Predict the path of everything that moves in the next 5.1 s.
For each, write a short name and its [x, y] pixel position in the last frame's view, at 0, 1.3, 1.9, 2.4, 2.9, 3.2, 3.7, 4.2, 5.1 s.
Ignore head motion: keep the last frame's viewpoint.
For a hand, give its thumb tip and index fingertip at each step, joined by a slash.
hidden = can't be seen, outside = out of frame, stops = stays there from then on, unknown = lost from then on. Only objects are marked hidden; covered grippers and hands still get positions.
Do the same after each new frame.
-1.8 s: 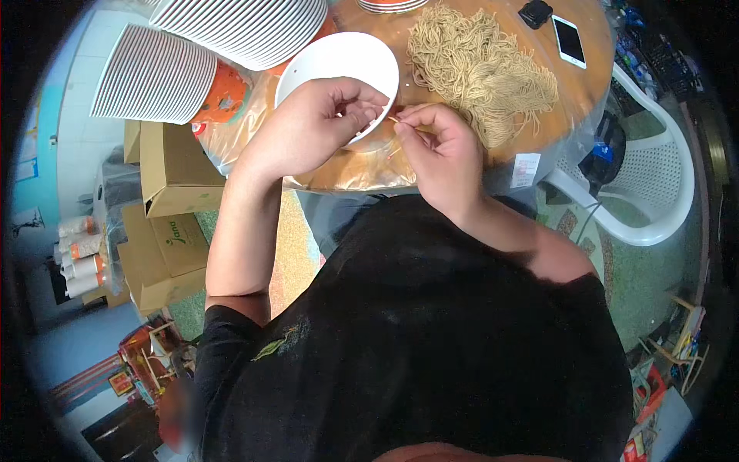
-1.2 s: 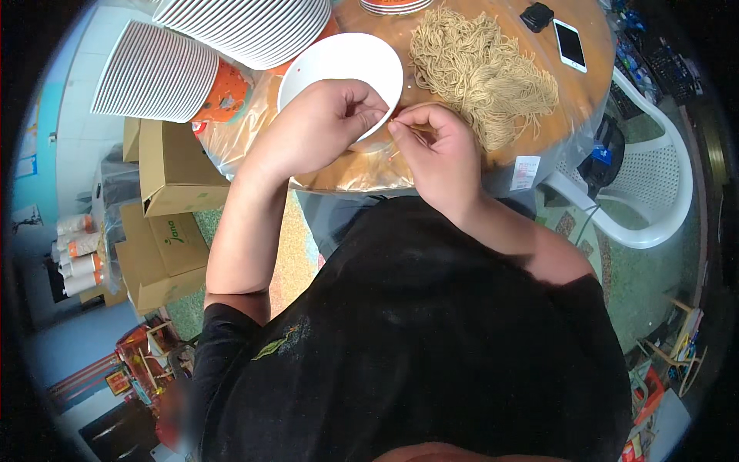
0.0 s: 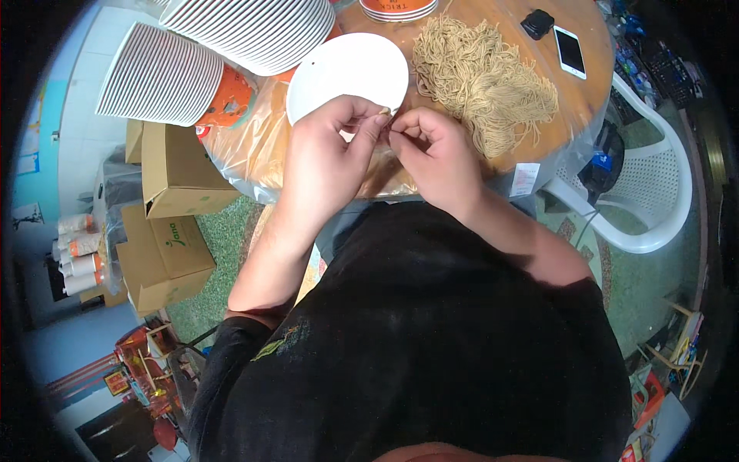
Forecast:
left hand: [383, 118]/[380, 115] [379, 122]/[373, 101] [380, 118]/[377, 117] [376, 120]/[376, 121] [375, 120]/[374, 118] [377, 125]/[375, 121] [369, 124]/[371, 117] [377, 122]/[375, 118] [377, 133]/[377, 126]
right hand: [391, 135]/[396, 131] [393, 97]/[398, 89] [397, 85]/[401, 61] [397, 131]/[395, 112] [403, 125]/[401, 112] [397, 94]/[400, 92] [390, 145]/[390, 123] [390, 136]/[390, 125] [395, 119]/[388, 113]

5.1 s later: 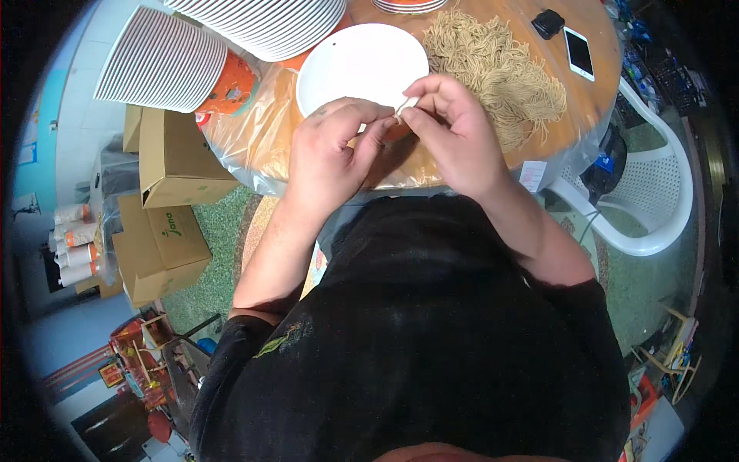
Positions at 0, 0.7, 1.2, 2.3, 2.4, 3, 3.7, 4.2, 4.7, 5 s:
piece of tan twine: [400, 111] [395, 116] [394, 101] [397, 97] [397, 97] [393, 101] [394, 100] [391, 104] [394, 99] [404, 97]
left hand: [387, 123]/[386, 115] [382, 143]/[379, 141] [400, 101]/[389, 94] [381, 84]/[386, 76] [381, 85]/[386, 75] [386, 103]/[395, 88] [385, 102]/[388, 96] [377, 90]/[384, 83] [382, 104]/[391, 91] [380, 92]/[385, 90]
right hand: [406, 109]/[398, 103] [412, 89]/[415, 87] [407, 99]/[403, 88] [400, 113]/[403, 111] [400, 113]/[404, 111] [401, 108]/[403, 106] [400, 99]/[395, 103] [400, 112]/[408, 107] [408, 105]/[412, 100] [406, 104]/[411, 99]

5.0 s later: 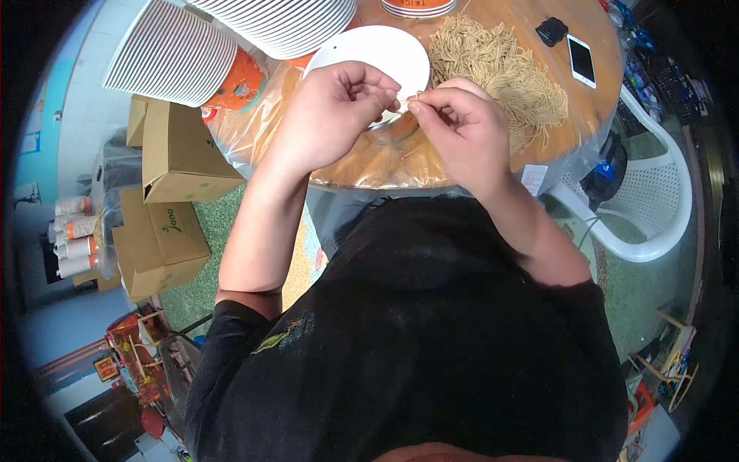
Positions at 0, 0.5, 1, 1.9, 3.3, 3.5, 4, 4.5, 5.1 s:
orange paper bucket with white inside: [367, 76] [367, 76] [370, 77] [373, 76] [378, 75] [377, 88] [348, 97] [338, 100] [337, 99]
piece of tan twine: [411, 98] [404, 99] [405, 100] [404, 101] [411, 151] [410, 137] [390, 106] [394, 88] [392, 111]
left hand: [387, 92]/[393, 91] [391, 93]/[395, 93] [393, 97]/[397, 81] [395, 93]/[402, 76] [393, 134]/[388, 131] [360, 146]/[351, 143] [320, 146]/[303, 123] [299, 158]/[298, 139] [402, 172]/[404, 153]
right hand: [413, 105]/[417, 100] [408, 113]/[412, 106] [409, 108]/[418, 104] [410, 111]/[418, 104] [430, 168]/[437, 163] [459, 140]/[457, 124] [481, 98]/[476, 108] [481, 90]/[460, 104] [453, 113]/[429, 127]

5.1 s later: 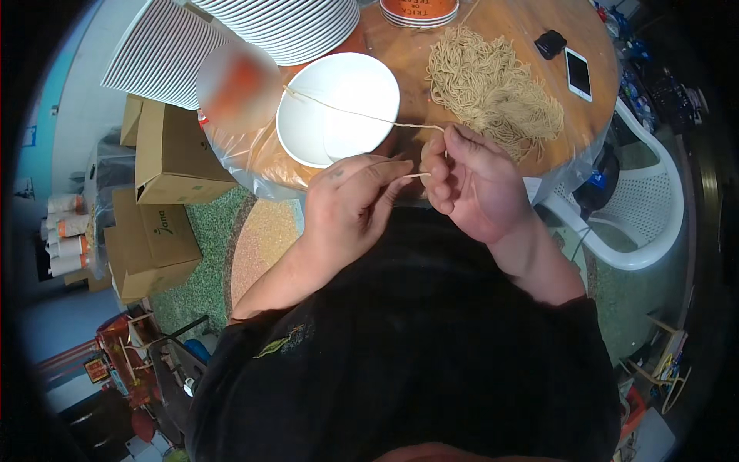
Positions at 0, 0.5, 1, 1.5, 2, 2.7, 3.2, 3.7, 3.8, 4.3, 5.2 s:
orange paper bucket with white inside: [338, 110] [338, 110] [338, 110] [342, 100] [343, 98] [350, 97] [349, 96] [343, 96] [344, 96] [344, 97] [351, 96]
piece of tan twine: [395, 124] [385, 139] [399, 122] [404, 109] [409, 102] [418, 110] [423, 106] [415, 99] [415, 99] [415, 99] [414, 113]
left hand: [402, 183]/[405, 165] [384, 196]/[389, 183] [378, 173]/[375, 169] [377, 131]/[380, 126] [380, 129]/[384, 123] [391, 148]/[393, 130] [392, 141]/[391, 129] [376, 118]/[380, 110] [378, 118]/[383, 111] [381, 123]/[385, 112] [388, 122]/[385, 118]
right hand: [455, 127]/[432, 140] [403, 195]/[398, 165] [449, 124]/[447, 123] [404, 138]/[413, 135] [403, 137]/[412, 134] [408, 149]/[416, 144] [405, 146]/[414, 141] [402, 137]/[408, 133] [400, 137]/[407, 133] [399, 136]/[406, 131] [426, 98]/[429, 92]

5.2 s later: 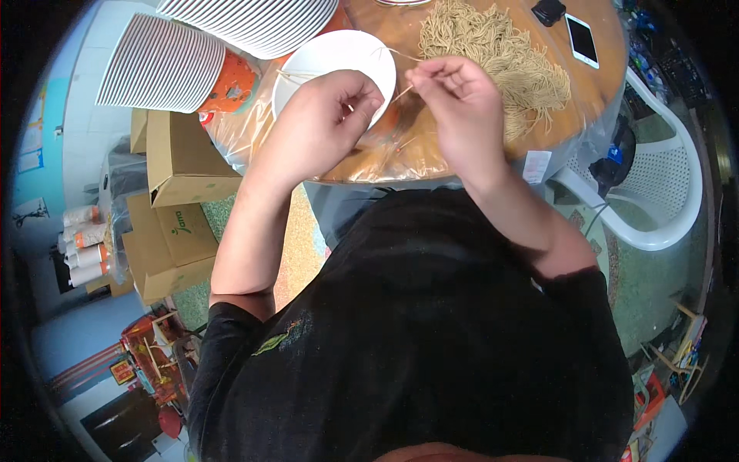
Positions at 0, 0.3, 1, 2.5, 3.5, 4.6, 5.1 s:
orange paper bucket with white inside: [336, 81] [336, 81] [341, 82] [354, 66] [364, 64] [372, 70] [372, 80]
piece of tan twine: [403, 91] [381, 99] [382, 102] [403, 91] [409, 96] [421, 87] [425, 77]
left hand: [376, 103]/[373, 100] [370, 98]/[364, 95] [378, 95]/[368, 95] [395, 94]/[399, 99] [402, 88]/[408, 86] [406, 98]/[416, 83] [423, 82]/[424, 63]
right hand: [414, 75]/[416, 67] [397, 76]/[385, 83] [390, 107]/[395, 95] [422, 94]/[424, 91] [416, 101]/[428, 97] [423, 91]/[418, 82] [424, 98]/[417, 98]

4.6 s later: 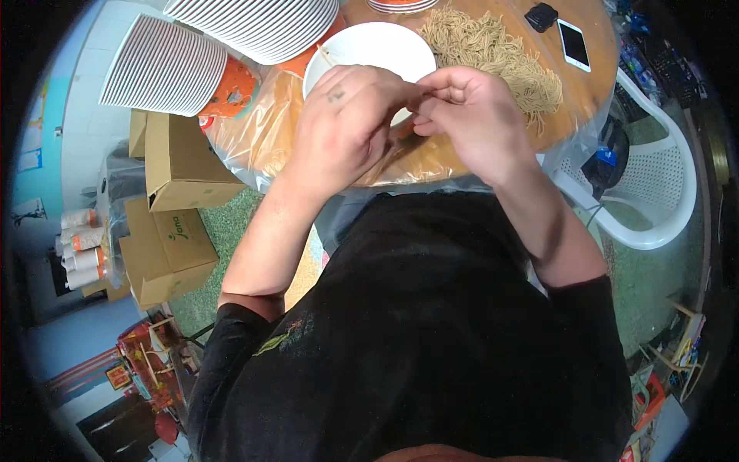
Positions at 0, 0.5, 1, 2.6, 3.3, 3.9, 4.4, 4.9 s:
orange paper bucket with white inside: [369, 76] [369, 86] [362, 89] [353, 107] [341, 110] [334, 99] [345, 111] [435, 52]
piece of tan twine: [416, 92] [420, 82] [435, 89] [421, 118] [407, 114] [394, 136] [400, 127] [354, 68]
left hand: [401, 103]/[411, 88] [418, 87]/[419, 69] [414, 109]/[410, 86] [417, 112]/[422, 111] [405, 107]/[407, 112] [380, 92]/[374, 88] [389, 184]/[370, 149] [405, 101]/[385, 85]
right hand: [418, 97]/[413, 88] [419, 103]/[412, 103] [437, 95]/[423, 98] [426, 121]/[425, 115] [412, 116]/[426, 109] [413, 144]/[437, 147] [430, 126]/[453, 96] [467, 112]/[511, 49]

